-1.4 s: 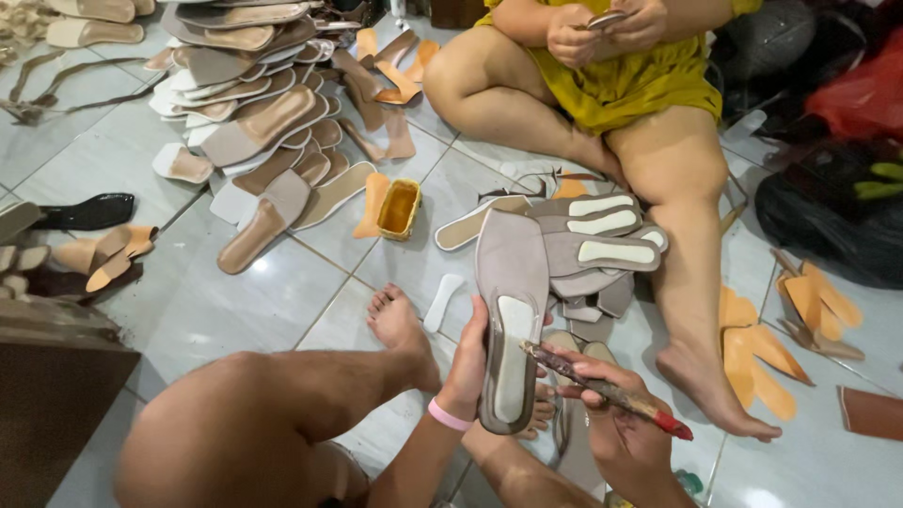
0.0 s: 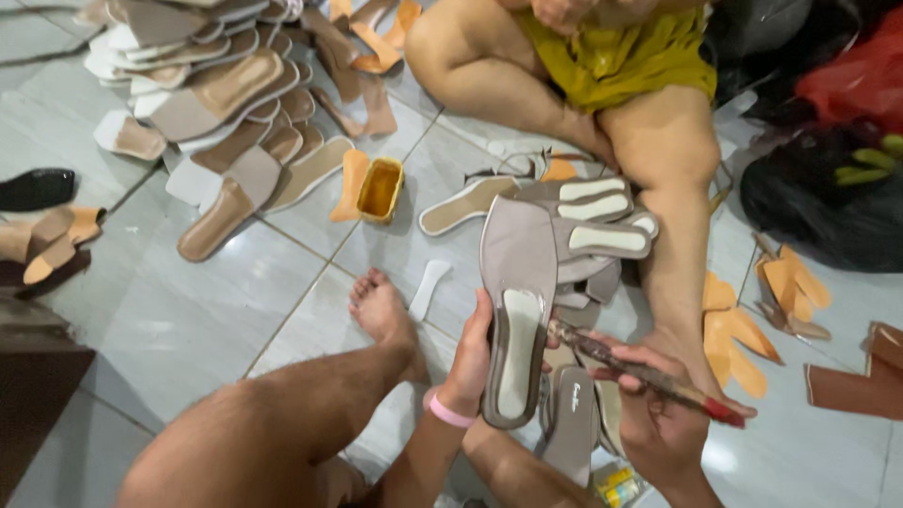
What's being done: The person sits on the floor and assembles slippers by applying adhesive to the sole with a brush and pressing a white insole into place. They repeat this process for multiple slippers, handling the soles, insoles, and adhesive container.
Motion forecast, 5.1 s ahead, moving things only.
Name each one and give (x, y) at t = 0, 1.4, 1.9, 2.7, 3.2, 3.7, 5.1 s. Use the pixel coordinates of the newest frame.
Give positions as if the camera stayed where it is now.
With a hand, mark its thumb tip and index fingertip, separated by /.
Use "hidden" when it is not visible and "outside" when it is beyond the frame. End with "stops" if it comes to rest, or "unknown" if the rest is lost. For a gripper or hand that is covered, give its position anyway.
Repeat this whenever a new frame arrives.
glue brush with red tip: (649, 375) (546, 403) (579, 453) (532, 478) (576, 438) (617, 409) (634, 472)
grey insole with white heel pad: (516, 310) (513, 308) (492, 298) (500, 316) (515, 308) (555, 329) (502, 309)
left hand: (480, 285)/(547, 308) (478, 300)/(528, 320) (454, 294)/(510, 297) (458, 308)/(514, 311) (476, 309)/(533, 314) (519, 334)/(567, 353) (466, 302)/(518, 304)
right hand: (626, 371)/(624, 348) (536, 389)/(529, 371) (547, 446)/(546, 430) (520, 467)/(513, 444) (561, 442)/(553, 445) (589, 397)/(593, 374) (610, 487)/(594, 454)

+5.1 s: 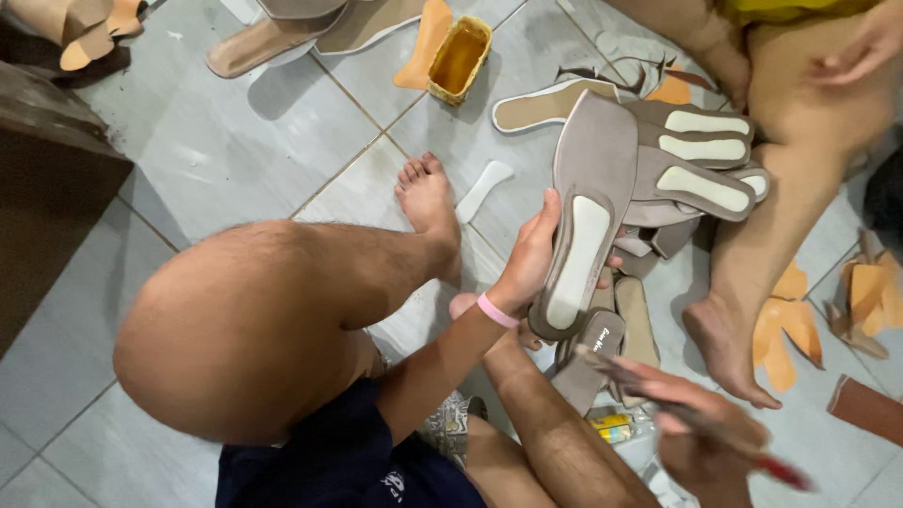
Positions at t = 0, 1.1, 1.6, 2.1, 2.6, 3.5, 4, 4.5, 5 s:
glue brush with red tip: (691, 416) (745, 344) (715, 346) (683, 341) (672, 341) (605, 385) (593, 383) (633, 376) (661, 344)
grey insole with white heel pad: (584, 212) (494, 217) (507, 209) (500, 214) (524, 231) (572, 250) (612, 236) stops
grey insole with logo: (588, 358) (588, 358) (588, 358) (588, 358) (588, 358) (574, 355) (579, 348) (601, 340) (653, 332)
left hand: (547, 192)/(603, 211) (518, 200)/(508, 189) (528, 197)/(520, 183) (510, 203)/(511, 197) (524, 213)/(544, 215) (536, 293)/(536, 216) (587, 258)/(616, 188) (560, 261)/(561, 246) (584, 299)/(604, 264)
right hand: (658, 422)/(647, 387) (742, 345)/(735, 330) (732, 346)/(704, 337) (700, 338)/(671, 334) (688, 338)/(659, 334) (555, 373)/(597, 380) (542, 371)/(582, 373) (578, 368)/(608, 363) (643, 355)/(649, 355)

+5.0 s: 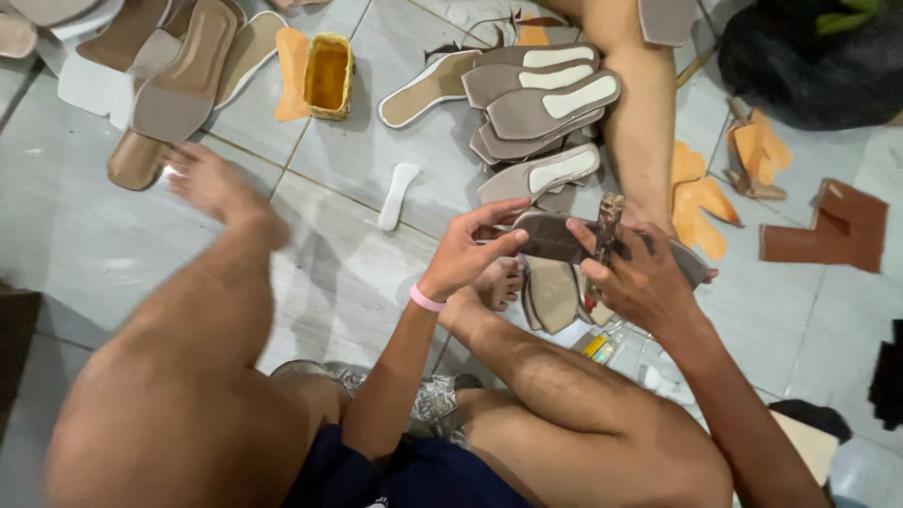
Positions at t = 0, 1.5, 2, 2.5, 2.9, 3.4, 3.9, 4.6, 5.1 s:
glue brush with red tip: (602, 251) (567, 266) (554, 264) (554, 254) (590, 236) (575, 255) (566, 272) (562, 266) (583, 260)
grey insole with logo: (586, 241) hidden hidden (489, 216) stops
left hand: (524, 238)/(530, 203) (542, 206)/(544, 189) (542, 205)/(533, 194) (524, 206)/(525, 205) (494, 176)/(500, 168) (528, 206)/(535, 181) (539, 216)/(539, 199) (530, 217)/(529, 200) (537, 208)/(529, 178)
right hand: (593, 267)/(595, 263) (552, 296)/(551, 283) (547, 303)/(555, 284) (552, 287)/(546, 270) (569, 268)/(560, 242) (550, 278)/(557, 269) (562, 295)/(552, 289) (545, 284)/(558, 277) (548, 296)/(565, 280)

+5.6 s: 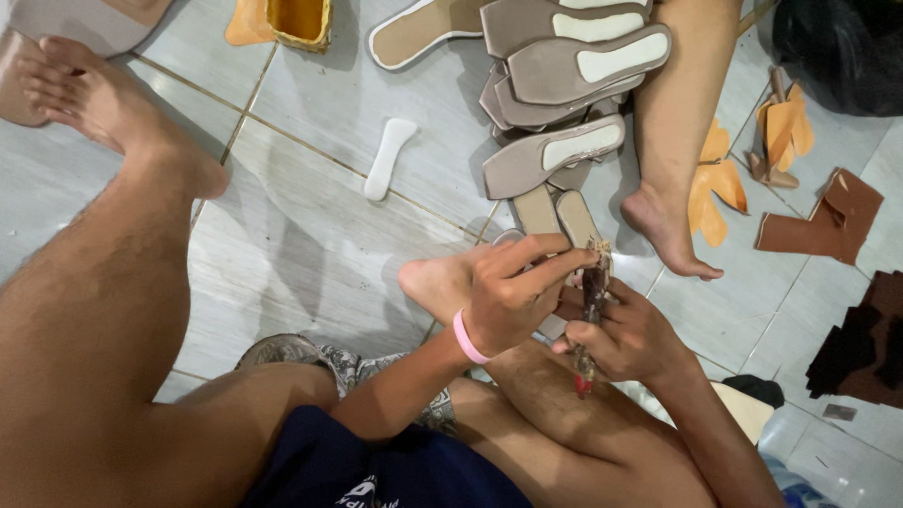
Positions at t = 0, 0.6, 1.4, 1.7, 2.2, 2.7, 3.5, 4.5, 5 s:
glue brush with red tip: (591, 313) (584, 297) (629, 310) (626, 307) (593, 299) (587, 301) (621, 297) (652, 239) (607, 240)
grey insole with logo: (508, 240) (508, 240) (508, 240) (508, 240) (508, 240) (508, 240) (508, 240) (542, 276) (418, 205)
left hand: (565, 270)/(587, 255) (572, 249)/(571, 240) (597, 273)/(582, 263) (587, 266)/(594, 254) (590, 257)/(593, 238) (583, 249)/(574, 241) (570, 235)/(562, 222) (482, 264)/(514, 229) (408, 263)/(364, 211)
right hand: (551, 341)/(585, 334) (559, 322)/(577, 314) (568, 333)/(603, 324) (566, 331)/(602, 323) (558, 327)/(570, 310) (564, 317)/(574, 314) (570, 326)/(594, 313) (615, 240)/(641, 233) (566, 257)/(595, 230)

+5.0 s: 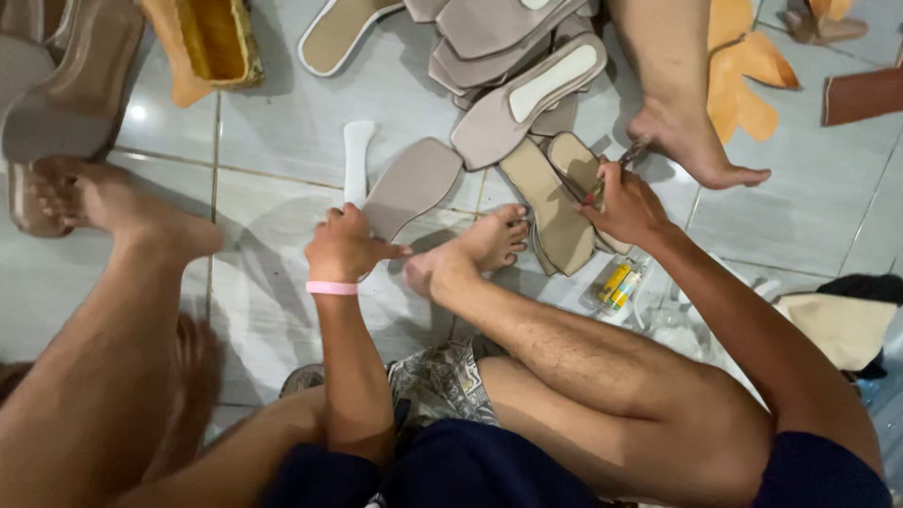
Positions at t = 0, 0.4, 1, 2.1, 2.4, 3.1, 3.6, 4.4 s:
glue brush with red tip: (615, 172) (704, 238) (693, 300) (693, 351) (694, 321) (696, 251) (711, 247) (691, 319)
grey insole with tan underside: (578, 172) (578, 172) (578, 172) (578, 172) (578, 172) (593, 225) (601, 233) (568, 215)
stacked grey insoles with tan undersides: (547, 207) (547, 207) (558, 223) (575, 224) (584, 217) (568, 228) (594, 245) (572, 260)
small plastic bottle with green cap: (621, 279) (621, 279) (621, 279) (621, 279) (621, 279) (676, 209) (690, 227) (685, 271)
left hand: (407, 259)/(352, 219) (499, 239)/(479, 189) (554, 191)/(577, 164) (569, 188)/(588, 177) (576, 183)/(610, 167) (584, 192)/(594, 180) (588, 223)/(603, 222) (531, 261)/(568, 187)
right hand: (574, 204)/(599, 166) (641, 218)/(688, 215) (665, 263)/(721, 272) (674, 283)/(736, 297) (664, 295)/(727, 302) (637, 222)/(718, 202) (687, 217)/(743, 218) (667, 255)/(716, 272)

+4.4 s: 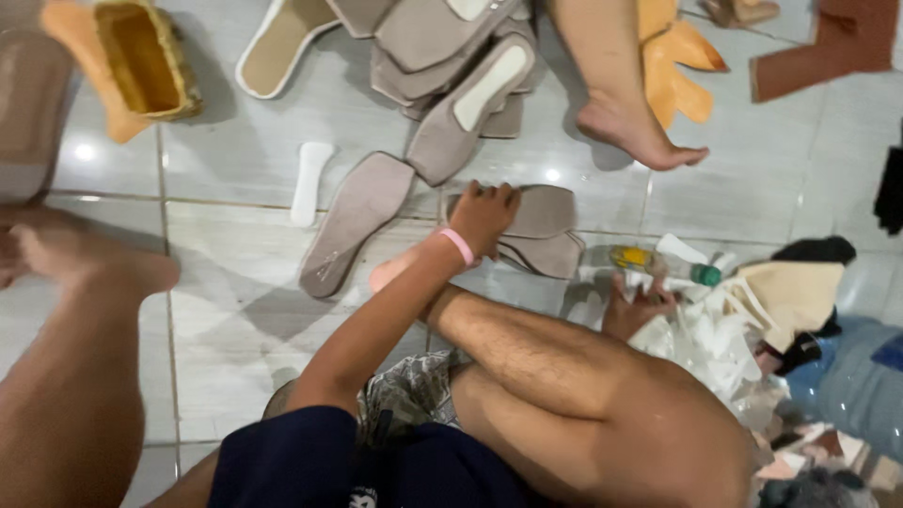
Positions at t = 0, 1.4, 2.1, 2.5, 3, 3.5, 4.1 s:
glue brush with red tip: (649, 298) (520, 156) (469, 163) (282, 75) (231, 97) (221, 118) (219, 78)
grey insole with tan underside: (525, 212) (74, 104) (201, 139) (19, 215) (64, 228) (72, 218) (58, 211)
stacked grey insoles with tan undersides: (536, 254) (396, 209) stops
left hand: (495, 260)/(521, 184) (172, 93)/(104, 134) (271, 158)/(189, 169) (118, 194)/(86, 210) (82, 218)/(111, 198) (66, 249)/(130, 175) (59, 238)/(127, 172)
right hand: (620, 240)/(666, 251) (512, 167)/(501, 155) (453, 175)/(449, 168) (270, 89)/(272, 79) (220, 111)/(223, 98) (215, 132)/(214, 120) (209, 93)/(212, 80)

